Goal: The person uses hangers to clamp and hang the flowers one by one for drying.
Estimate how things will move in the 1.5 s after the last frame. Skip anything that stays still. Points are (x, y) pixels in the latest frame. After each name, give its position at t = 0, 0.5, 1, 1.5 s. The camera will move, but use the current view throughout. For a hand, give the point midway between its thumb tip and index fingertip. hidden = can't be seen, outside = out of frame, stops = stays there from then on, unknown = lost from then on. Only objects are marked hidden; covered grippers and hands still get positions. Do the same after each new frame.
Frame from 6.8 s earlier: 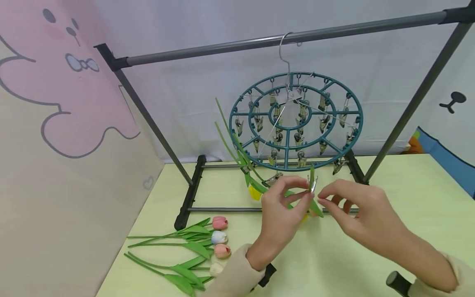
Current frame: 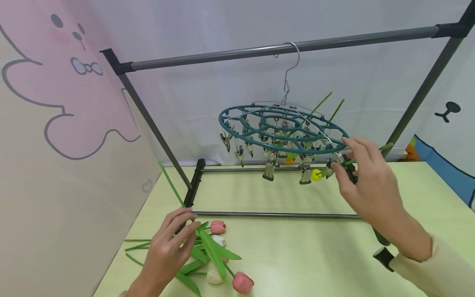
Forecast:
pink tulip: (199, 229) (205, 225) (216, 221) (224, 216)
left hand: (194, 228) (201, 224) (215, 222) (224, 218)
right hand: (337, 153) (335, 151) (328, 156) (324, 161)

